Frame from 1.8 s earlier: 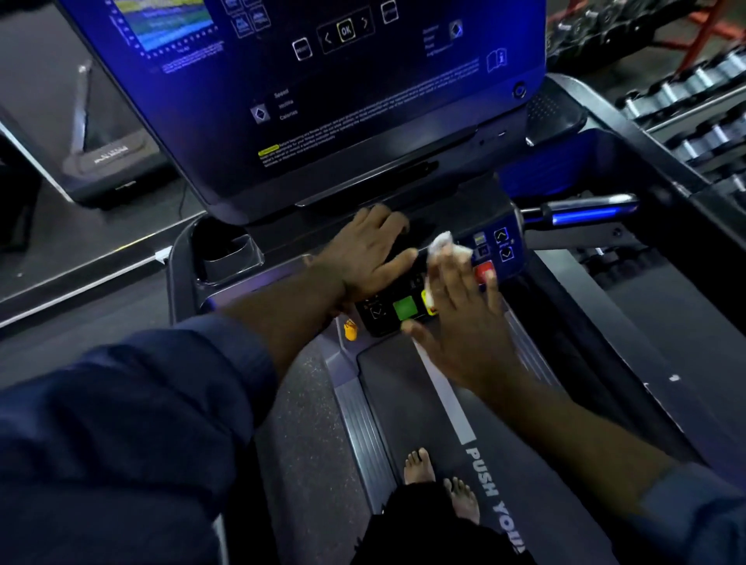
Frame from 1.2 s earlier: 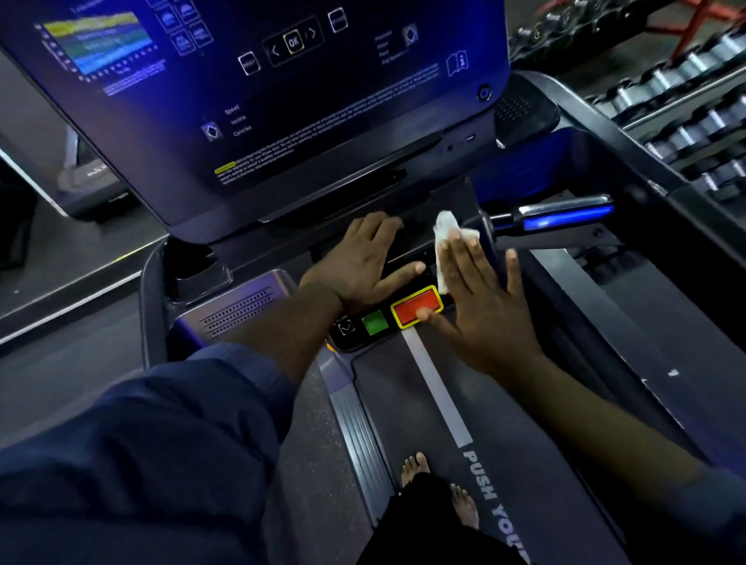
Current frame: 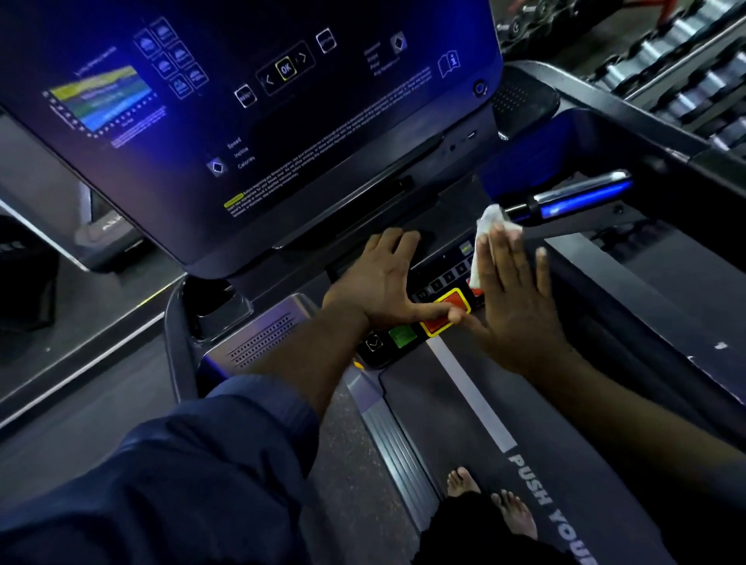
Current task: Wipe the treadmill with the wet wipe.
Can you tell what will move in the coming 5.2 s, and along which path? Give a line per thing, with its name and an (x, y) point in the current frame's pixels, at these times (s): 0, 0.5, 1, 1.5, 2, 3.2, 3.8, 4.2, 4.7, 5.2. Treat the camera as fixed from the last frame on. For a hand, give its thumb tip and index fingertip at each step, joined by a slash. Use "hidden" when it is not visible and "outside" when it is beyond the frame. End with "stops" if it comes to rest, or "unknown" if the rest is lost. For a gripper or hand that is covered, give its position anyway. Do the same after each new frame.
white wet wipe: (490, 227) (472, 256) (362, 321) (450, 226) (441, 215) (229, 208) outside outside outside outside
left hand: (454, 308)/(419, 236) (427, 264)/(414, 240) (355, 225)/(379, 249) (432, 250)/(412, 235) (433, 248)/(382, 245) (199, 206)/(225, 204) outside outside outside outside
right hand: (452, 309)/(492, 240) (456, 344)/(483, 264) (360, 401)/(355, 329) (448, 271)/(453, 226) (453, 226)/(437, 219) (228, 214)/(214, 211) outside outside outside outside

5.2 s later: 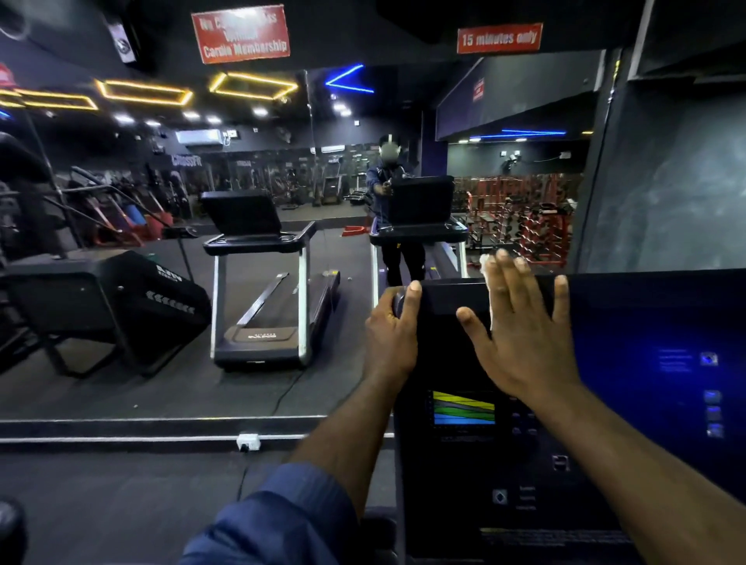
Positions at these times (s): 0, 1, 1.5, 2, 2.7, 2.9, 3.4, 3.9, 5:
white wet wipe: (487, 274) (609, 289) (693, 287) outside outside outside outside outside outside
left hand: (415, 285)/(421, 305) (472, 265)/(454, 281) (548, 262)/(520, 271) (627, 248)/(571, 269) outside/(699, 278) outside/(699, 269) outside/(708, 262) outside/(726, 261) outside
right hand: (462, 309)/(496, 259) (592, 289)/(604, 277) (676, 294)/(679, 278) (734, 304)/outside outside outside outside outside outside

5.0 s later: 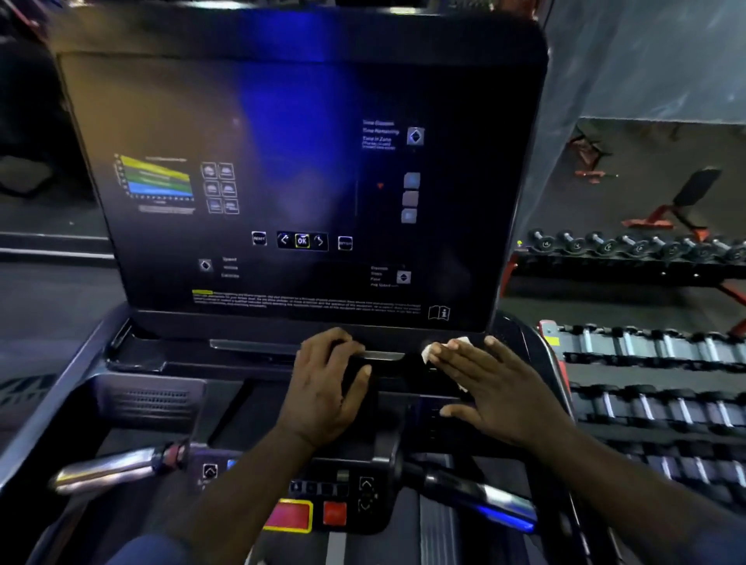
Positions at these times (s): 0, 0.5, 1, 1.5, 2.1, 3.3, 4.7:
white wet wipe: (443, 352) (410, 338) (234, 325) (135, 317) (112, 259) (78, 31) (273, 56)
left hand: (364, 366)/(357, 344) (329, 351)/(331, 345) (159, 324)/(187, 340) (67, 305)/(109, 318) (54, 219)/(111, 228) outside/(79, 30) (244, 33)/outside
right hand: (446, 404)/(440, 346) (410, 390)/(395, 328) (261, 389)/(234, 324) (152, 376)/(131, 316) (105, 329)/(111, 263) (64, 121)/(84, 33) (248, 120)/(296, 38)

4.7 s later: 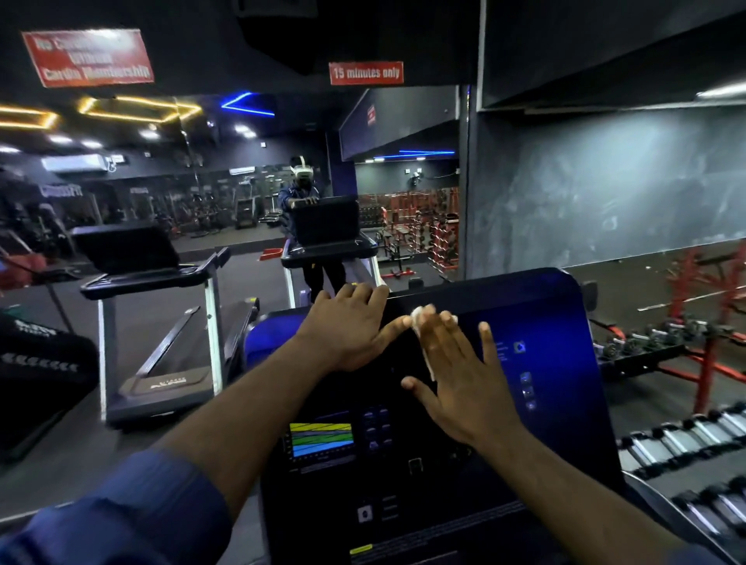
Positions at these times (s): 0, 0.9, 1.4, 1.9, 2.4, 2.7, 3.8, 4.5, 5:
white wet wipe: (422, 326) (572, 306) (579, 323) (574, 319) (571, 339) (583, 360) (566, 485) (520, 459) (496, 469)
left hand: (408, 319)/(381, 287) (517, 297)/(477, 286) (559, 292)/(521, 272) (553, 299)/(515, 267) (551, 327)/(522, 270) (545, 372)/(525, 320) (499, 521)/(499, 460) (492, 511)/(483, 450) (459, 465)/(449, 414)
right hand: (407, 372)/(437, 313) (533, 344)/(575, 299) (555, 358)/(589, 311) (545, 357)/(583, 313) (539, 396)/(567, 343) (561, 404)/(598, 357) (552, 533)/(584, 478) (498, 526)/(522, 455) (494, 519)/(512, 450)

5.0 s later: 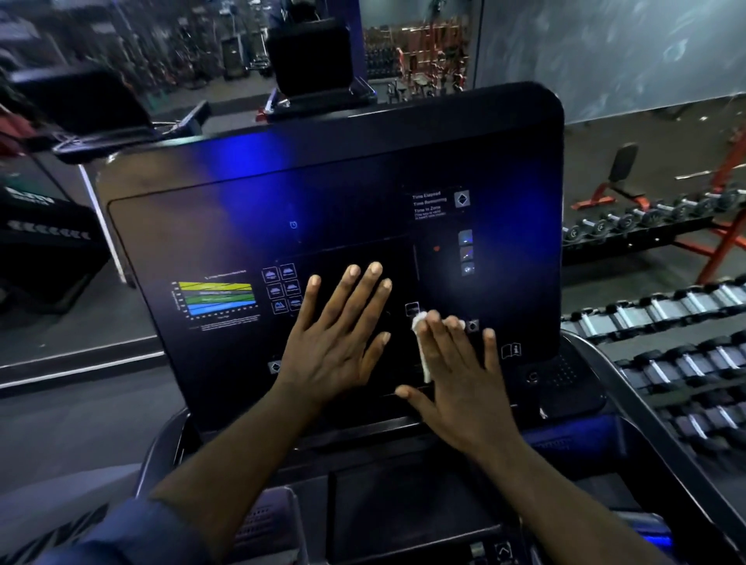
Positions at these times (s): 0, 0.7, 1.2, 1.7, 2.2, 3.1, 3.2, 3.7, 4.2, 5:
white wet wipe: (422, 332) (405, 218) (395, 229) (371, 170) (269, 201) (347, 343) (353, 353) (439, 354) (367, 321) (297, 331)
left hand: (379, 327)/(371, 276) (363, 306)/(344, 249) (324, 281)/(305, 223) (279, 264)/(274, 219) (274, 268)/(261, 217) (306, 291)/(308, 253) (315, 332)/(318, 290) (302, 370)/(292, 326) (285, 378)/(279, 335) (243, 370)/(234, 331)
right hand: (410, 375)/(443, 315) (378, 283)/(417, 213) (384, 266)/(420, 197) (330, 223)/(380, 162) (278, 290)/(284, 226) (306, 379)/(320, 320) (351, 384)/(374, 329) (402, 392)/(449, 350) (320, 388)/(362, 331) (259, 405)/(288, 341)

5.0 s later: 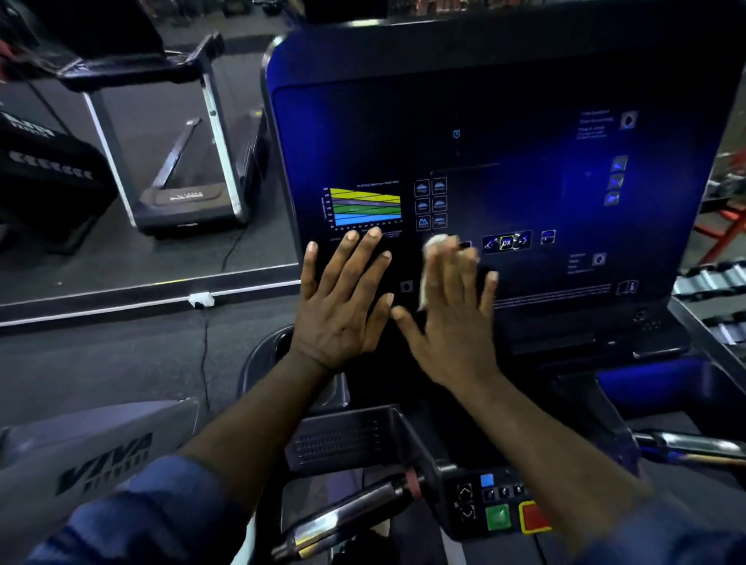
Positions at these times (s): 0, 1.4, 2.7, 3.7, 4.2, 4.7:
white wet wipe: (434, 252) (424, 79) (300, 189) (333, 309) (334, 169) (574, 73)
left hand: (380, 287)/(375, 247) (324, 191)/(277, 151) (285, 186)/(319, 190) (300, 232)/(334, 238) (290, 120)/(300, 140) (426, 28)/(387, 38)
right hand: (393, 322)/(421, 262) (382, 154)/(421, 84) (317, 252)/(312, 191) (319, 382)/(330, 315) (328, 232)/(341, 166) (529, 128)/(589, 68)

